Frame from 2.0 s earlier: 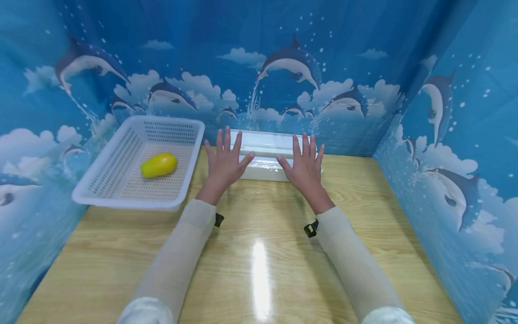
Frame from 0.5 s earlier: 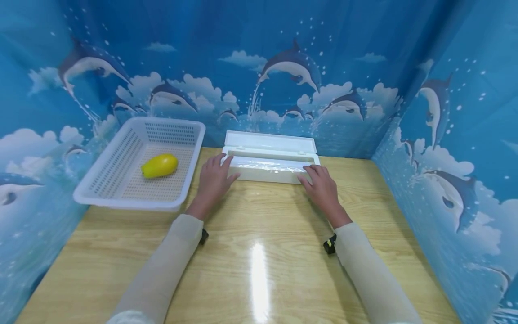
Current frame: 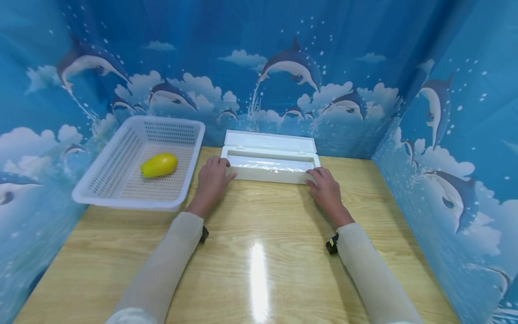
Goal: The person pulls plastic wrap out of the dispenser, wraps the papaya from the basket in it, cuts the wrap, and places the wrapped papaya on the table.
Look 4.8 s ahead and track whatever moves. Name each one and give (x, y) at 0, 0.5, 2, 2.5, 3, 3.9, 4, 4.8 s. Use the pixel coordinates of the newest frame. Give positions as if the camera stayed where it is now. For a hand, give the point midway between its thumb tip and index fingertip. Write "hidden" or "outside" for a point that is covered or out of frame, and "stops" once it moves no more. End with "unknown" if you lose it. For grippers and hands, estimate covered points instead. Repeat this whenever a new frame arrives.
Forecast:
left hand: (230, 170) (228, 169) (225, 164) (224, 164) (225, 162) (225, 159) (225, 159) (225, 153)
right hand: (305, 177) (308, 177) (313, 175) (313, 174) (313, 171) (313, 169) (313, 169) (315, 164)

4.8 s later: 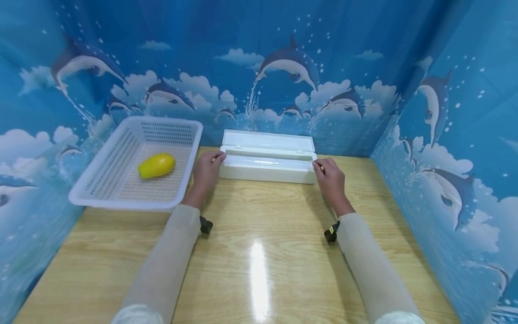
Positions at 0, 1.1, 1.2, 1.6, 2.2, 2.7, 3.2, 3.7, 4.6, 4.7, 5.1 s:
clear plastic wrap sheet: (268, 161) (269, 156) (269, 156) (269, 155) (269, 153) (270, 150) (271, 148) (271, 147) (272, 142) stops
left hand: (222, 153) (221, 144) (221, 144) (221, 142) (220, 138) (220, 134) (219, 130) (219, 127) (217, 120) stops
right hand: (313, 163) (318, 155) (318, 154) (319, 152) (321, 148) (324, 144) (326, 140) (329, 137) (333, 131) (334, 130) (336, 127)

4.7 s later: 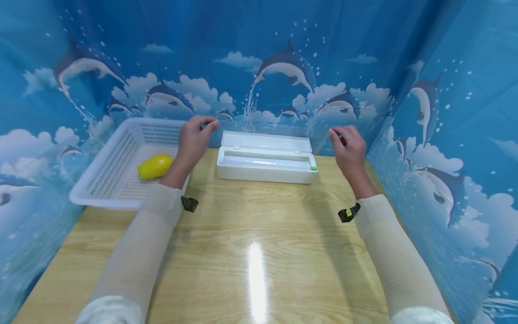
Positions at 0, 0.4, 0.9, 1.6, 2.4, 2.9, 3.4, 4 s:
clear plastic wrap sheet: (270, 142) (271, 141) (272, 139) (272, 136) (273, 137) (273, 148) (273, 164) (272, 179)
left hand: (216, 120) (216, 118) (216, 114) (216, 106) (215, 111) (211, 131) (209, 159) (209, 188)
right hand: (330, 130) (332, 128) (335, 126) (338, 120) (344, 123) (347, 138) (351, 161) (349, 190)

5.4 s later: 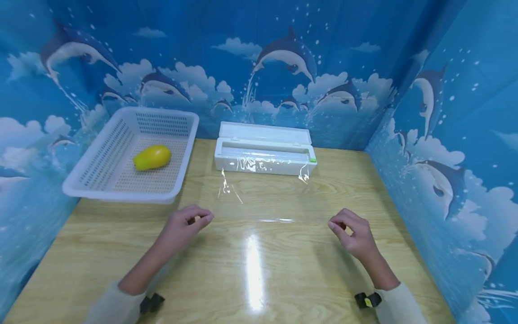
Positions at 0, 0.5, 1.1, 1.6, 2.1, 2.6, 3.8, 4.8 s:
clear plastic wrap sheet: (266, 190) (263, 192) (263, 196) stops
left hand: (211, 219) (208, 219) (209, 225) (211, 231) (212, 234) (212, 236) (212, 237) (194, 194)
right hand: (329, 225) (319, 233) (316, 236) (314, 238) (313, 240) stops

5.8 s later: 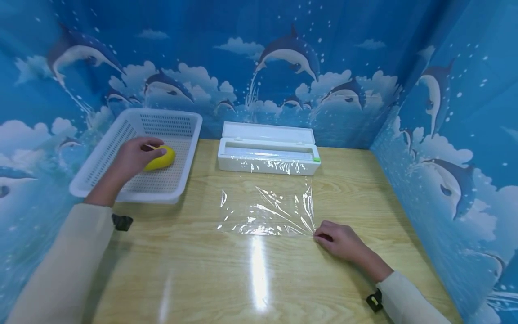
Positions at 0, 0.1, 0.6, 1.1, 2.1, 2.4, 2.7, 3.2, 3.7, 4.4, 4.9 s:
yellow papaya: (160, 158) (160, 158) (160, 158) (160, 158) (158, 158) (159, 157) (158, 158) (160, 157) (161, 152) (168, 138) (199, 148)
left hand: (164, 146) (162, 144) (157, 140) (157, 146) (158, 151) (158, 153) (159, 155) (161, 154) (163, 148) (171, 134) (202, 147)

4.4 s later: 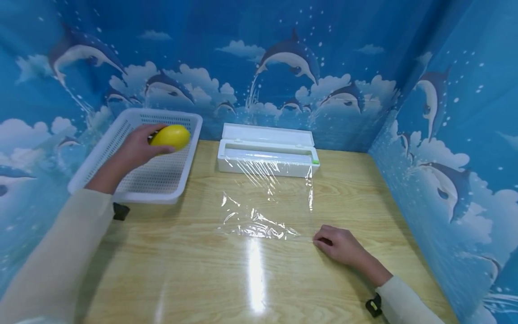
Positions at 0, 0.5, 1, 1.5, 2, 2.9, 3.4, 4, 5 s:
yellow papaya: (170, 139) (201, 149) (233, 169) (255, 180) (265, 185) (269, 195) stops
left hand: (171, 135) (203, 148) (233, 169) (256, 180) (267, 185) (269, 193) (268, 193) (267, 192) (241, 207)

